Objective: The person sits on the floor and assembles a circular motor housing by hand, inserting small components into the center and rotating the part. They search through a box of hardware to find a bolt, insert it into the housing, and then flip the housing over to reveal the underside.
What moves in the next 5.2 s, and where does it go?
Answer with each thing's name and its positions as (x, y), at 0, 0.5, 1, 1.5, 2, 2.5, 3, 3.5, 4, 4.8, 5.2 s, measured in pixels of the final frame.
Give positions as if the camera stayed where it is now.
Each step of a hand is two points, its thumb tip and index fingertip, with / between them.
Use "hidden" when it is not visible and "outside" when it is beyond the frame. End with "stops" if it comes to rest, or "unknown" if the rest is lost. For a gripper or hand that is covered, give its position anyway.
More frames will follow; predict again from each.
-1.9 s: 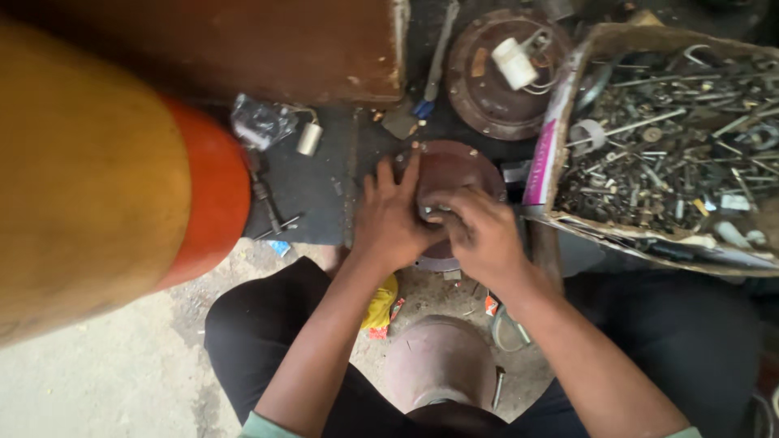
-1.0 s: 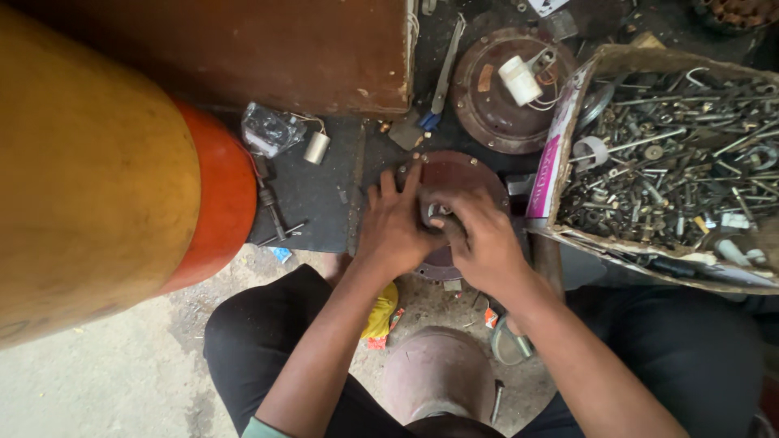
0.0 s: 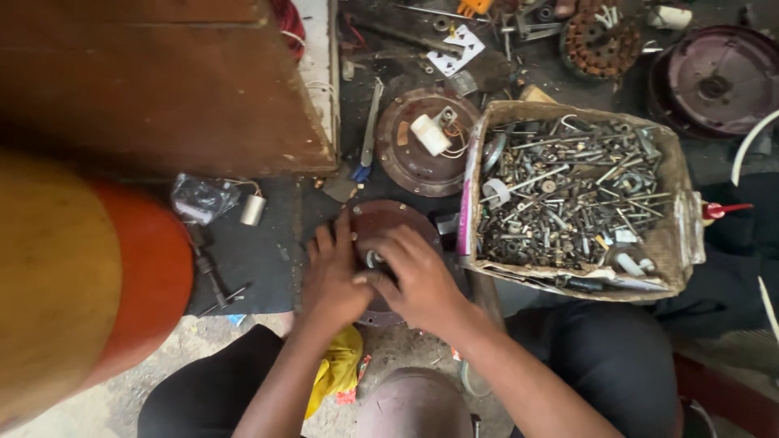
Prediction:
maroon motor housing with shaft and sticker: (383, 260) (384, 263) (374, 261) (375, 260) (381, 255) (366, 247) (433, 26) (422, 40) stops
purple bowl-shaped housing shell: (719, 80) (719, 80) (719, 80) (719, 80) (719, 80) (719, 80) (719, 80) (719, 80) (710, 84) outside (601, 129)
left hand: (374, 278)/(341, 205) (371, 277)/(335, 208) (374, 275)/(333, 229) (373, 274)/(333, 231) (403, 255)/(342, 209) (391, 240)/(320, 175) outside outside (370, 268)/(361, 256) (376, 244)/(362, 228) (349, 247)/(362, 238)
right hand: (372, 277)/(372, 250) (363, 275)/(377, 241) (368, 268)/(379, 246) (367, 264)/(369, 246) (404, 310)/(415, 267) (438, 324)/(459, 316) (505, 352)/(499, 352) (568, 311)/(536, 311) (699, 105)/(715, 111) outside (654, 204)/(643, 184)

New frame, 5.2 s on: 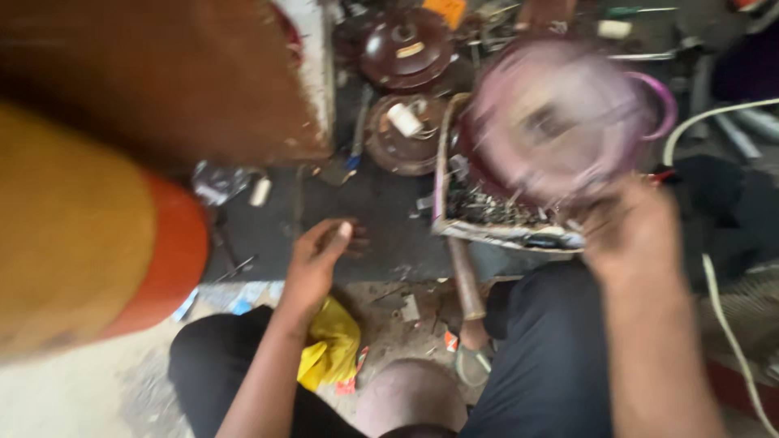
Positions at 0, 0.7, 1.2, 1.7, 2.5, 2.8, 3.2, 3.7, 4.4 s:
purple bowl-shaped housing shell: (554, 119) (399, 244) (489, 162) (498, 159) (493, 160) (490, 159) (459, 174) (439, 161) (504, 26)
round maroon cover plate with grey underside: hidden (334, 250) (342, 245) (343, 244) (359, 286) (354, 255) (355, 242) stops
left hand: (343, 228)/(355, 223) (298, 250)/(295, 234) (316, 257)/(291, 231) (355, 268)/(338, 258) (344, 283)/(347, 268) (304, 248)/(307, 237) (329, 247)/(304, 230) (328, 243)/(310, 226) (343, 240)/(323, 225)
right hand: (604, 180)/(594, 164) (449, 251)/(439, 238) (527, 219)/(522, 194) (529, 214)/(526, 187) (527, 215)/(521, 192) (525, 215)/(519, 190) (495, 228)/(493, 204) (477, 200)/(472, 188) (483, 249)/(470, 252)

